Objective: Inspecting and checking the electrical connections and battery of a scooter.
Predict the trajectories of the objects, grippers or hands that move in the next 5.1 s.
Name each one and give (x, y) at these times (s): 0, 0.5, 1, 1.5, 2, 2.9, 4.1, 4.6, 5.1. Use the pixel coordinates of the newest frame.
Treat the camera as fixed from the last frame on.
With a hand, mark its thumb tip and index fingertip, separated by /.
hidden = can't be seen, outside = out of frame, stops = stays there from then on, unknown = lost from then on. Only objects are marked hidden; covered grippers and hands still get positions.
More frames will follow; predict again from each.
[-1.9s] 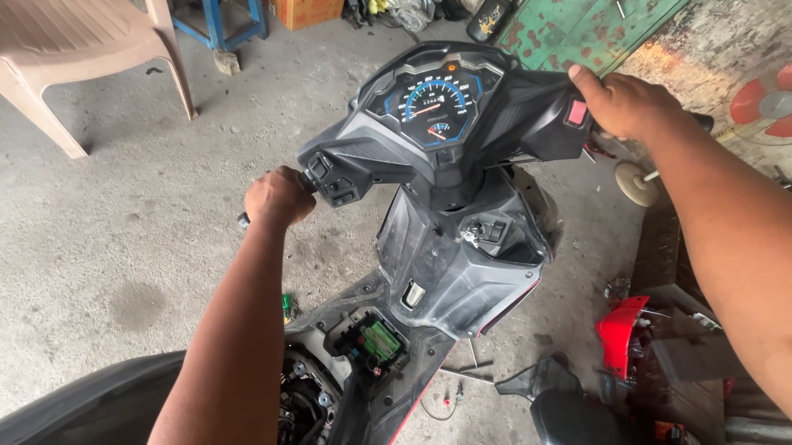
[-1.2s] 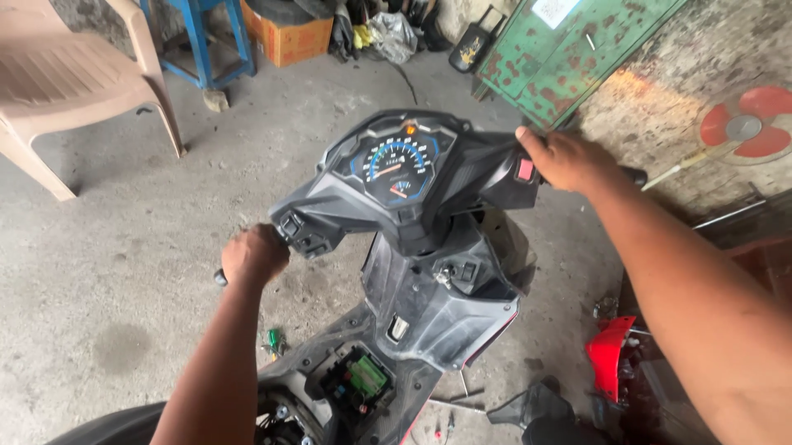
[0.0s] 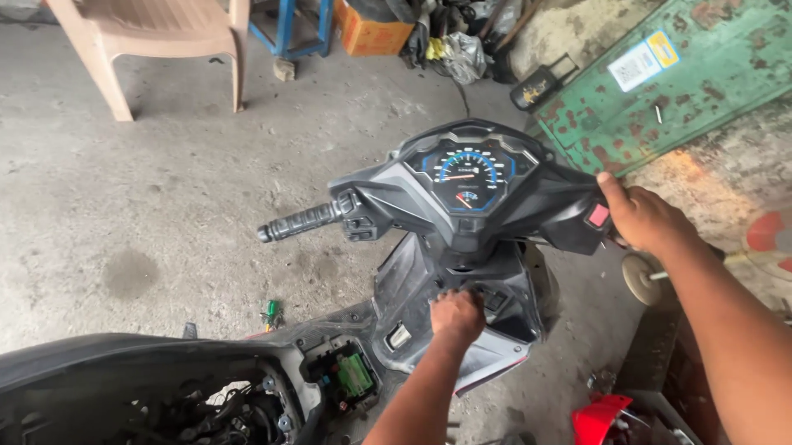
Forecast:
left hand: (481, 296)/(469, 300) (477, 297)/(465, 306) outside/(352, 440) outside outside outside/(324, 444) (563, 263)/(582, 208) (586, 361)/(557, 305) outside
right hand: (606, 176)/(625, 201) (607, 175)/(622, 215) (606, 182)/(617, 216) (601, 186)/(614, 230) (600, 186)/(614, 231) (605, 185)/(621, 220) unknown

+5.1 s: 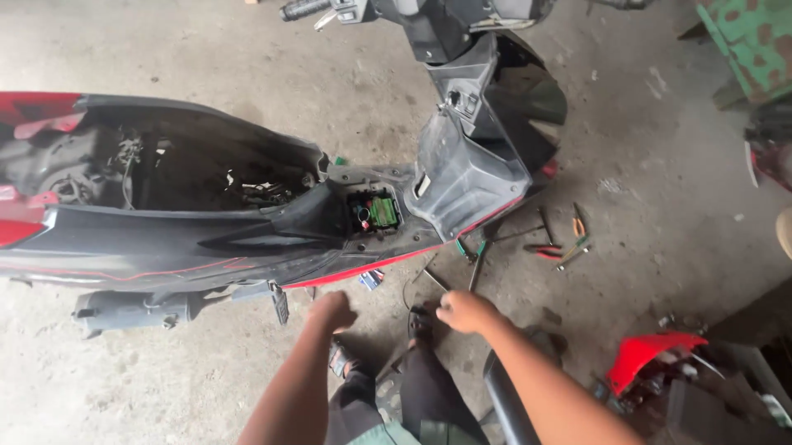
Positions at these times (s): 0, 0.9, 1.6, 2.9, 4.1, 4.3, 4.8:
left hand: (357, 315)/(349, 309) (373, 278)/(367, 275) (391, 227)/(379, 217) (376, 231)/(370, 211) stops
right hand: (436, 315)/(444, 309) (402, 260)/(405, 256) (385, 204)/(388, 196) (392, 218)/(392, 208) (389, 217)/(388, 207) (389, 214)/(390, 205) (389, 209)/(390, 199)

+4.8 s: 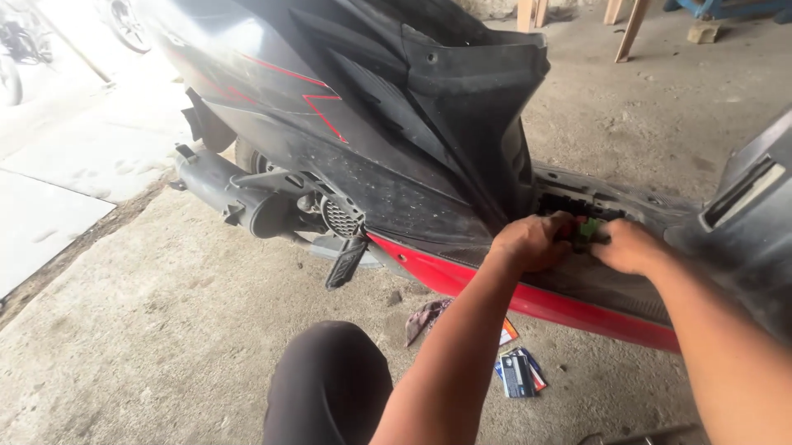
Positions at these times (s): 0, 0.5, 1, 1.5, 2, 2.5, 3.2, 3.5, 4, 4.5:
left hand: (568, 246)/(568, 218) (567, 241)/(565, 212) (564, 228)/(563, 215) (399, 180)/(412, 162) (290, 136)/(308, 121) (493, 164)/(520, 148) (567, 217)/(566, 192) (558, 210)/(565, 199) (566, 213)/(572, 204) (572, 214)/(569, 205)
right hand: (592, 250)/(596, 240) (595, 254)/(596, 242) (597, 251)/(595, 238) (607, 238)/(605, 233) (618, 250)/(618, 244) (620, 255)/(621, 247) (622, 246)/(622, 233) (588, 227)/(589, 205) (578, 227)/(583, 212) (574, 231)/(579, 215)

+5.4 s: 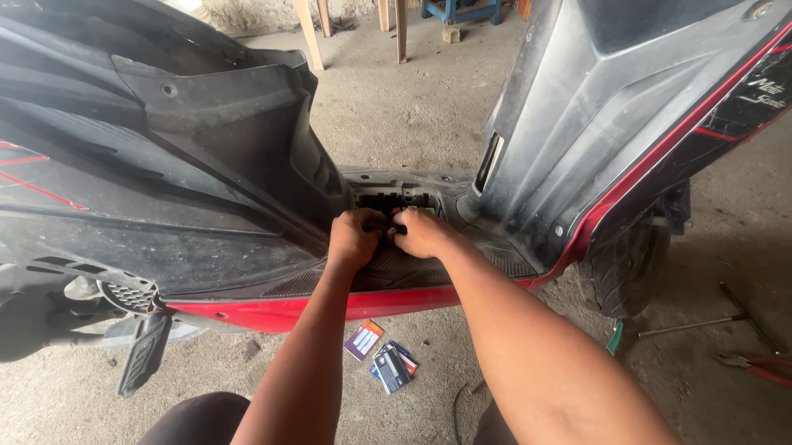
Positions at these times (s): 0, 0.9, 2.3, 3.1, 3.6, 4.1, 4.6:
red electrical connector: (389, 222) (379, 213) (377, 217) stops
left hand: (380, 231)/(383, 216) (376, 224)/(376, 204) (374, 216)/(379, 212) (374, 216)/(379, 212) (374, 218)/(380, 213) (376, 215)/(376, 211) (368, 213)/(373, 210)
right hand: (390, 236)/(396, 227) (387, 222)/(386, 214) (393, 216)/(388, 205) (399, 217)/(390, 206) (392, 217)/(389, 210) (395, 199)/(399, 198) (422, 179)/(424, 189)

